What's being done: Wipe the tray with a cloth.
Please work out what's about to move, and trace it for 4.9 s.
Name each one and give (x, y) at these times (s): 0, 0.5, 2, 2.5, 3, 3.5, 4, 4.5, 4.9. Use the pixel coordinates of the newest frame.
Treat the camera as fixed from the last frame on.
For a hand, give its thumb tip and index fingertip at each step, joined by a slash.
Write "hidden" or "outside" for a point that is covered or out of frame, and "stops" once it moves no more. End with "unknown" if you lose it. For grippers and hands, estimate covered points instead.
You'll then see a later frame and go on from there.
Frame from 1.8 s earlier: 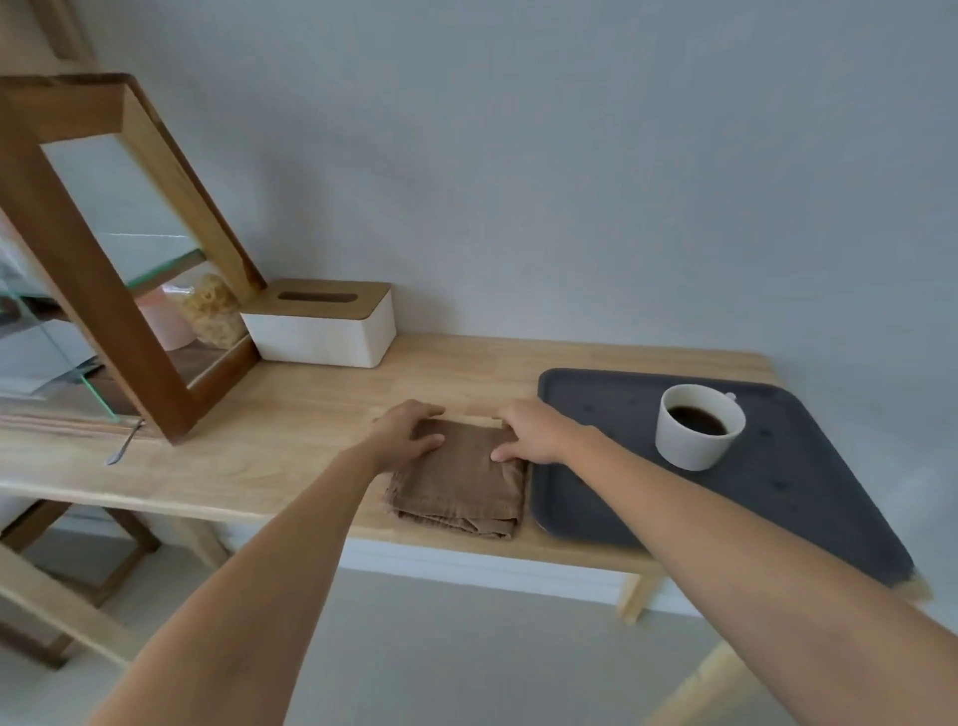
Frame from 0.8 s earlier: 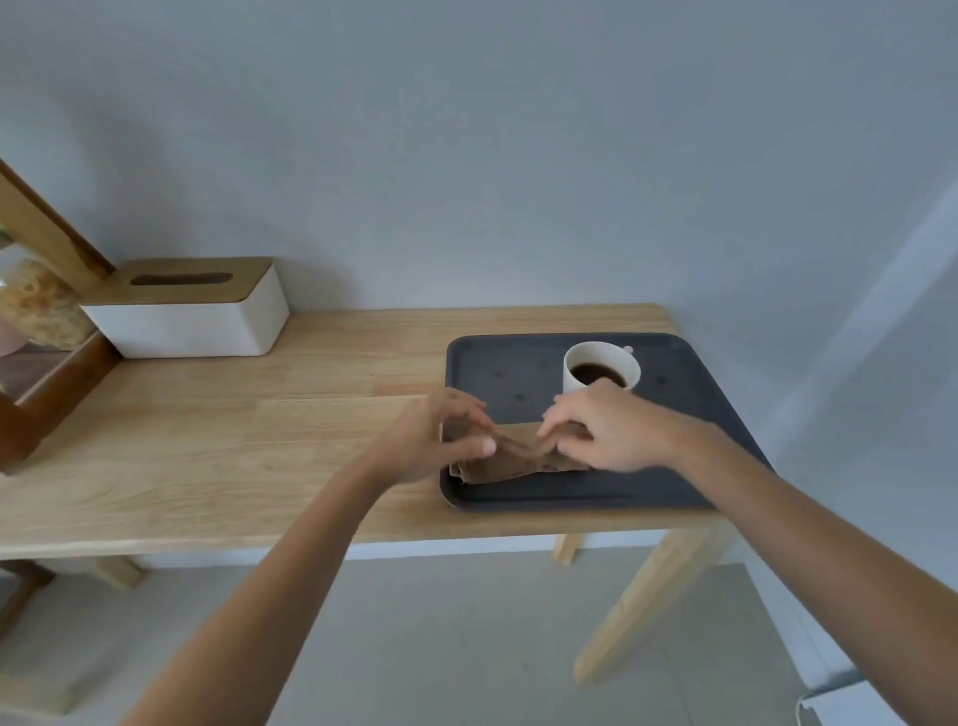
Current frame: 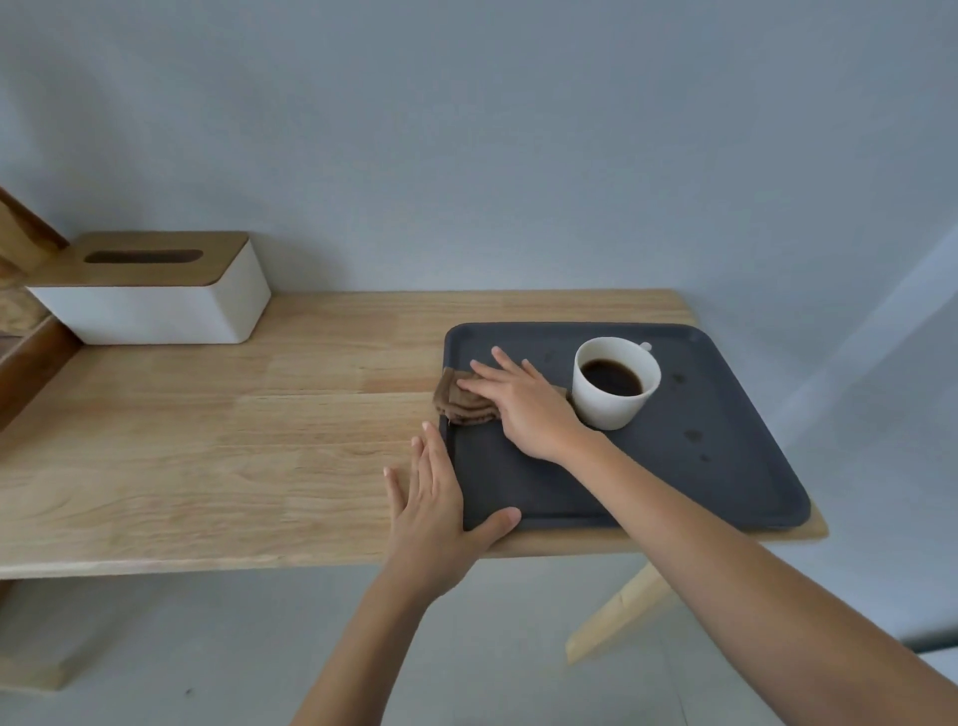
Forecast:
brown cloth: (473, 400) (485, 344) (689, 462) (724, 466) (724, 466) (724, 466) (696, 457) (600, 402) (609, 343)
white cup of coffee: (614, 382) (614, 382) (614, 382) (620, 383) (556, 346) (494, 330) stops
left hand: (515, 500)/(420, 421) (512, 499)/(421, 425) (513, 499)/(425, 419) (631, 411)/(577, 344) (560, 365)/(530, 317) (499, 350)/(467, 311) (527, 440)/(468, 391) (546, 459)/(508, 404) (547, 455)/(506, 404)
right hand: (505, 398)/(462, 372) (507, 331)/(472, 333) (705, 471)/(657, 454) (634, 410)/(643, 353) (572, 368)/(579, 318) (506, 350)/(509, 312) (683, 429)/(662, 381) (587, 414)/(560, 386) (612, 350)/(592, 328)

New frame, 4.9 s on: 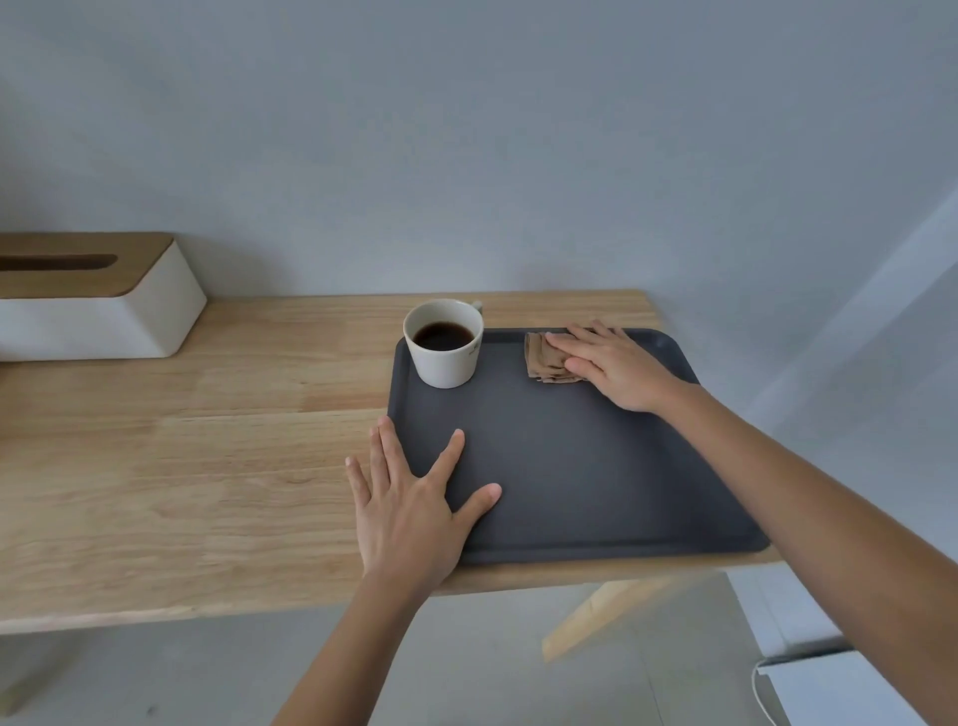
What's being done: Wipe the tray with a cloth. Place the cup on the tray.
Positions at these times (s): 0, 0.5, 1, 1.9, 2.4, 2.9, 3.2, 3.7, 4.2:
brown cloth: (561, 358) (623, 492) (622, 424) (605, 359) (632, 513) (684, 511) (722, 514) (691, 474) (501, 413)
left hand: (496, 481)/(456, 422) (496, 480)/(459, 424) (496, 484)/(462, 426) (496, 482)/(459, 424) (494, 480)/(458, 425) (639, 495)/(628, 416) (743, 554)/(762, 501) (715, 361)/(685, 406) (448, 315)/(457, 307)
right hand: (572, 359)/(552, 335) (641, 500)/(601, 464) (624, 400)/(596, 378) (606, 362)/(587, 346) (646, 518)/(611, 487) (736, 528)/(719, 489) (820, 487)/(785, 468) (707, 463)/(706, 461) (532, 351)/(586, 354)

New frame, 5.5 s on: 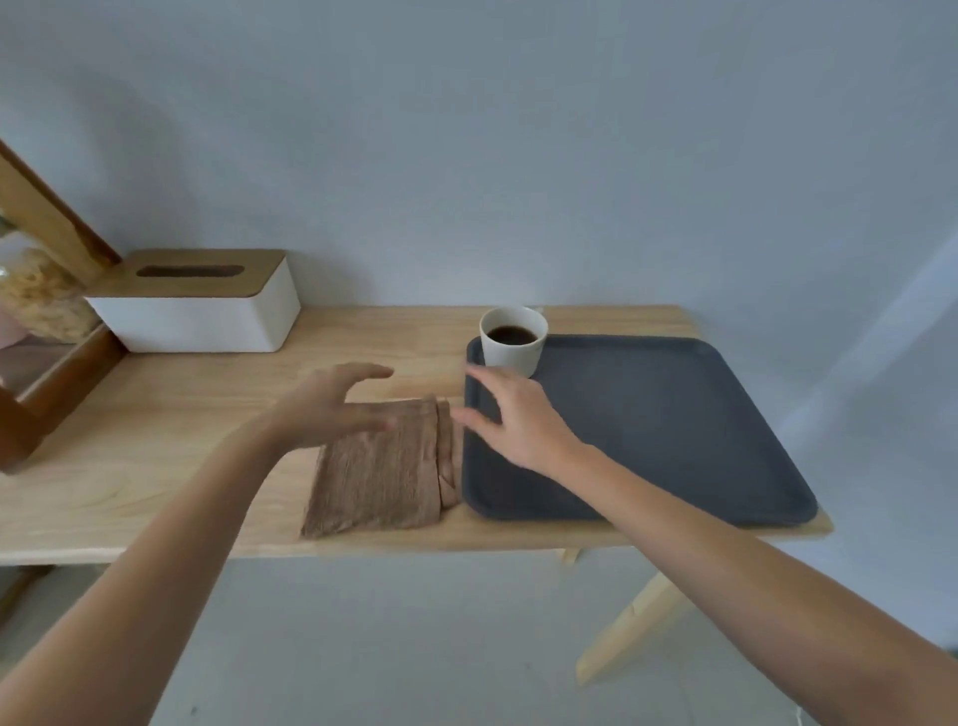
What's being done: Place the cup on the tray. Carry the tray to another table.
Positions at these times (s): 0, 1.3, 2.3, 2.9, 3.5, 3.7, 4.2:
white cup of coffee: (513, 340) (619, 385) (614, 390) (837, 433) outside outside outside
dark gray tray: (621, 425) (621, 425) (620, 436) (831, 485) outside outside outside
left hand: (403, 429)/(392, 371) (616, 408)/(591, 369) (480, 384)/(473, 389) (666, 370)/(662, 370) outside outside outside
right hand: (452, 411)/(463, 362) (633, 421)/(643, 383) (760, 421)/(749, 417) outside outside unknown

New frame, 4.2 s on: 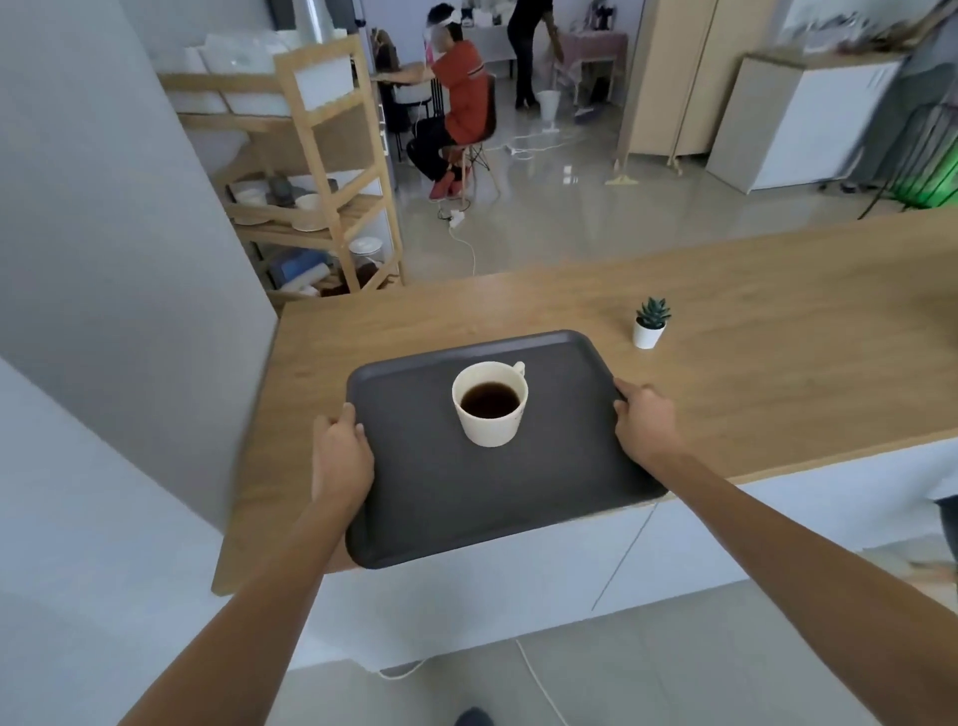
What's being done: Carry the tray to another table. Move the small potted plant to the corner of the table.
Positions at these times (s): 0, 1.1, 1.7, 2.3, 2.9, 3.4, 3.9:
white cup of coffee: (491, 403) (484, 330) stops
dark gray tray: (494, 448) (486, 342) stops
small succulent in white pot: (650, 323) (650, 323) (650, 323) (650, 323) (650, 323) (641, 299) (503, 252)
left hand: (353, 425)/(353, 417) (396, 352)/(386, 344) (399, 347)/(388, 336) (428, 304)/(411, 286) (633, 313)/(627, 311) (629, 290)/(631, 295) (489, 246)/(492, 251)
right hand: (624, 400)/(616, 378) (573, 333)/(574, 322) (574, 338)/(576, 326) (596, 316)/(593, 305) (681, 323)/(673, 320) (664, 301)/(655, 301) (523, 247)/(511, 249)

